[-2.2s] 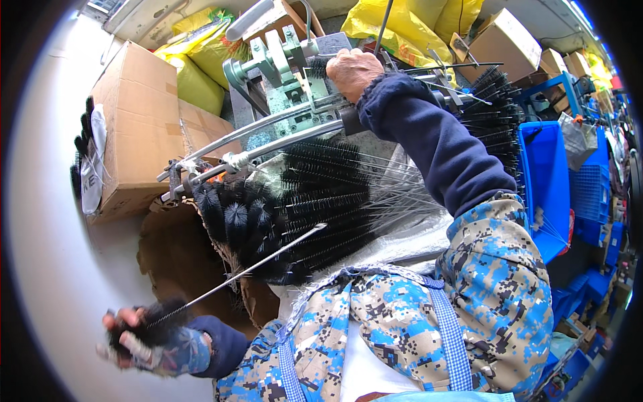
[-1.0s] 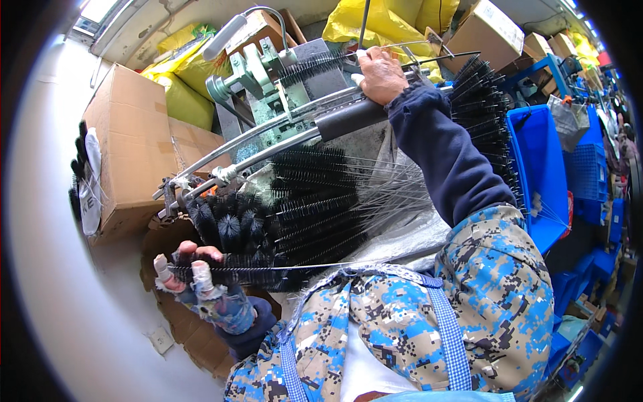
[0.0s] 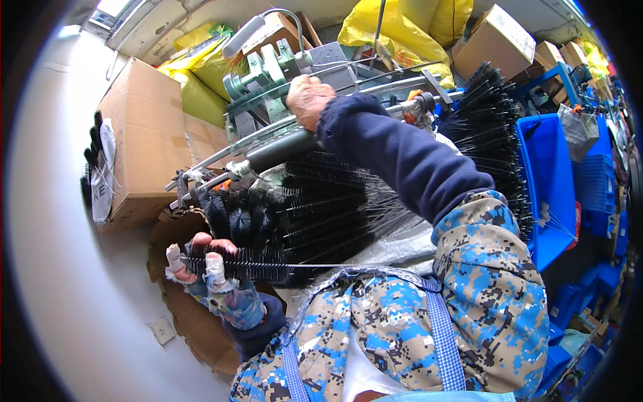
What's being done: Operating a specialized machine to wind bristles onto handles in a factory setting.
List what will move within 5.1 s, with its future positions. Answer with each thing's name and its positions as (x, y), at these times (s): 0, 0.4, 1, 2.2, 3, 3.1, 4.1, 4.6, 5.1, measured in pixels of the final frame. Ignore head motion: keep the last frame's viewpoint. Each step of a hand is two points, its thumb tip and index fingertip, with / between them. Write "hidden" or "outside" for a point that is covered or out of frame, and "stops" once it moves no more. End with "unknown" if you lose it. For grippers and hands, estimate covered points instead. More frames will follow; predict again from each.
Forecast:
black bristle brush with wire handle: (286, 90) (343, 64) hidden hidden hidden hidden hidden hidden hidden
black bristle brush with wire handle: (256, 264) (243, 260) (288, 229) (334, 66) (343, 73) (341, 73) (338, 66) (346, 65) (300, 81)
black bristle brush with wire handle: hidden hidden hidden (181, 273) (203, 281) (185, 293) (180, 306) (239, 259) (234, 253)
sliding machine carriage with black grip: (283, 150) (370, 118) (370, 118) (364, 122) (371, 121) (369, 122) (371, 121) (369, 121) (305, 141)
left hand: (212, 259)/(170, 247) (185, 263)/(169, 245) (270, 242)/(245, 220) (202, 257)/(158, 245) (212, 265)/(197, 256) (193, 273)/(168, 277) (203, 273)/(198, 267) (247, 244)/(235, 231) (252, 238)/(236, 223)
right hand: (312, 100)/(312, 90) (389, 58)/(391, 43) (357, 243)/(336, 203) (324, 71)/(321, 69) (339, 72)/(337, 66) (334, 74)/(333, 68) (331, 68)/(328, 65) (375, 80)/(382, 58) (321, 95)/(325, 81)

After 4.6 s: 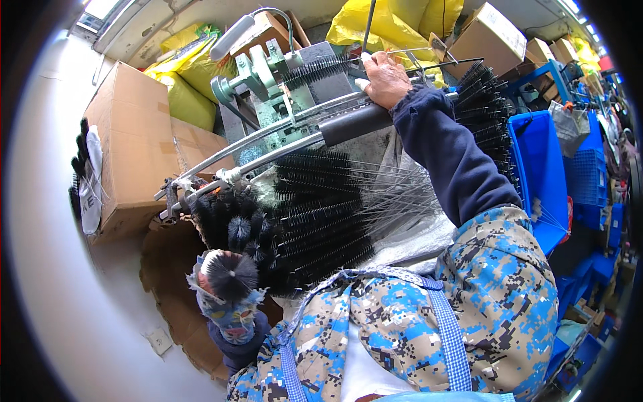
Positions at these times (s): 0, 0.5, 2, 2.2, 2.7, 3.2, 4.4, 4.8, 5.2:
black bristle brush with wire handle: (330, 67) (284, 87) hidden hidden hidden hidden hidden hidden hidden
black bristle brush with wire handle: (232, 275) (226, 269) (355, 201) (403, 66) (333, 75) (329, 75) (326, 69) (321, 70) (310, 76)
black bristle brush with wire handle: hidden hidden hidden hidden (229, 238) (171, 328) (245, 268) (236, 281) (241, 276)
sliding machine carriage with black grip: (356, 124) (291, 148) (368, 125) (368, 125) (362, 124) (360, 124) (353, 125) (345, 127) (320, 136)
left hand: (238, 259)/(225, 247) (243, 253)/(226, 238) (313, 253)/(309, 235) (231, 239)/(225, 227) (231, 241)/(216, 222) (150, 371)/(128, 384) (194, 266)/(161, 248) (189, 279)/(159, 263) (190, 275)/(166, 257)
right hand: (360, 82)/(367, 58) (306, 100)/(309, 85) (354, 226)/(322, 203) (376, 76)/(357, 66) (322, 82)/(316, 77) (320, 80)/(315, 76) (360, 85)/(367, 62) (356, 80)/(360, 61) (332, 90)/(339, 75)

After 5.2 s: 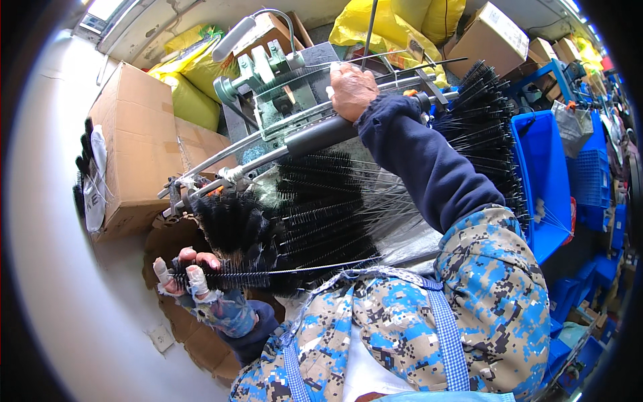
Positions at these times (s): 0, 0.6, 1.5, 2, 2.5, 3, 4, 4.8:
black bristle brush with wire handle: (311, 76) (272, 92) hidden hidden hidden hidden hidden hidden
black bristle brush with wire handle: (241, 273) (249, 275) (274, 231) (332, 75) (324, 78) (326, 64) (332, 73) (331, 76)
black bristle brush with wire handle: hidden hidden hidden (213, 211) (196, 248) (180, 307) (216, 269) (230, 263)
sliding machine carriage with black grip: (321, 136) (282, 152) (363, 116) (360, 124) (353, 124) (356, 123) stops
left hand: (191, 271)/(167, 253) (185, 271)/(189, 246) (234, 251)/(212, 221) (226, 221)/(190, 200) (209, 248)/(183, 229) (141, 332)/(106, 326) (150, 288)/(164, 237) (155, 264)/(184, 230)
right hand: (333, 90)/(340, 75) (317, 100)/(317, 90) (348, 242)/(318, 200) (329, 80)/(326, 75) (328, 82)/(324, 77) (318, 69)/(314, 66) (325, 77)/(323, 71) (326, 76)/(325, 71)

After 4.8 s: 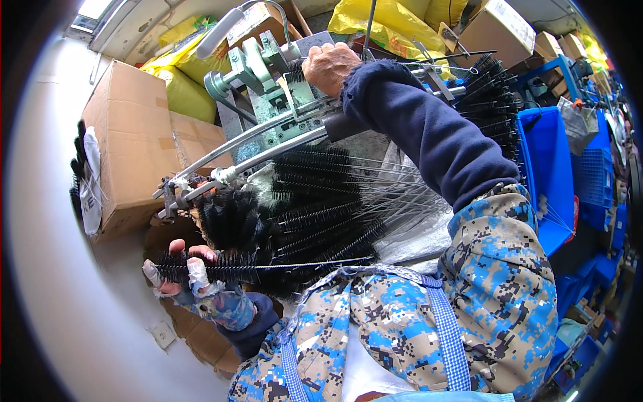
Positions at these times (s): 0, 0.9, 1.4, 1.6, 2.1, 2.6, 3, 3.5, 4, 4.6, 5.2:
black bristle brush with wire handle: (328, 67) (337, 44) (323, 67) (335, 63) (333, 65) (335, 62) (328, 59) (330, 57) (331, 59) (319, 62) (321, 60)
black bristle brush with wire handle: (226, 267) (228, 270) (325, 183) (338, 182) (337, 185) (335, 184) (338, 188) (343, 186) (342, 188) (342, 186) (287, 221)
left hand: (152, 270)/(178, 237) (156, 262)/(186, 235) (319, 162)/(285, 131) (336, 163)/(301, 130) (335, 166)/(300, 134) (340, 167)/(306, 134) (331, 167)/(301, 135) (341, 167)/(307, 132) (339, 167)/(304, 134) (340, 167)/(305, 135) (263, 202)/(211, 167)
right hand: (321, 67)/(321, 62) (368, 54)/(359, 44) (354, 62)/(346, 53) (362, 65)/(352, 54) (363, 67)/(351, 55) (359, 64)/(348, 57) (351, 61)/(340, 56) (357, 55)/(346, 47) (359, 58)/(346, 48) (345, 60)/(328, 52) (351, 64)/(348, 44)

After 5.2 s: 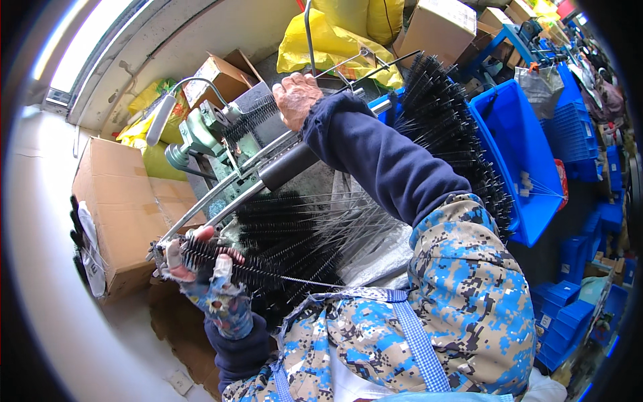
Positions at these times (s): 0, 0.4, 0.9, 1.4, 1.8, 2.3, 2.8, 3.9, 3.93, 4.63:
black bristle brush with wire handle: (246, 267) (270, 115) (417, 102) (424, 98) (416, 108) (395, 120) (364, 147) (197, 304) (197, 304) (261, 127)
sliding machine carriage with black grip: (289, 165) (285, 168) (280, 171) (277, 170) hidden hidden hidden (293, 164) stops
left hand: (222, 255)/(179, 233) (287, 152)/(261, 92) (431, 87)/(414, 53) (440, 74)/(422, 49) (436, 83)/(414, 55) (407, 90)/(383, 56) (377, 107)/(351, 75) (160, 318)/(157, 313) (160, 319)/(156, 315) (239, 298)/(217, 284)
right hand: (288, 108)/(282, 90) (295, 114)/(288, 105) (292, 119)/(291, 107) (295, 113)/(292, 101) unknown

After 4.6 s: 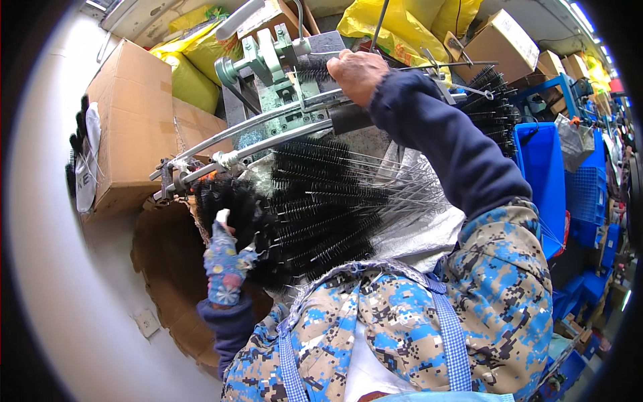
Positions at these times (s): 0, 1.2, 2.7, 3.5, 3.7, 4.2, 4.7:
black bristle brush with wire handle: (237, 226) (144, 310) (218, 264) (278, 219) (314, 174) (337, 69) (337, 69)
black bristle brush with wire handle: hidden hidden hidden hidden hidden (228, 202) (179, 244)
sliding machine carriage with black grip: (366, 114) (364, 116) (354, 118) (369, 113) (369, 113) (363, 116) (363, 118)
left hand: (244, 241)/(223, 220) (110, 333)/(88, 344) (173, 252)/(147, 237) (238, 217)/(215, 202) (252, 214)/(223, 184) (242, 215)/(224, 187) (190, 230)/(160, 217)
right hand: (345, 77)/(343, 74) (361, 56)/(358, 48) (372, 72)/(374, 60) (349, 215)/(331, 170) (324, 186)/(311, 167) (334, 74)/(331, 67) (335, 74)/(332, 69)

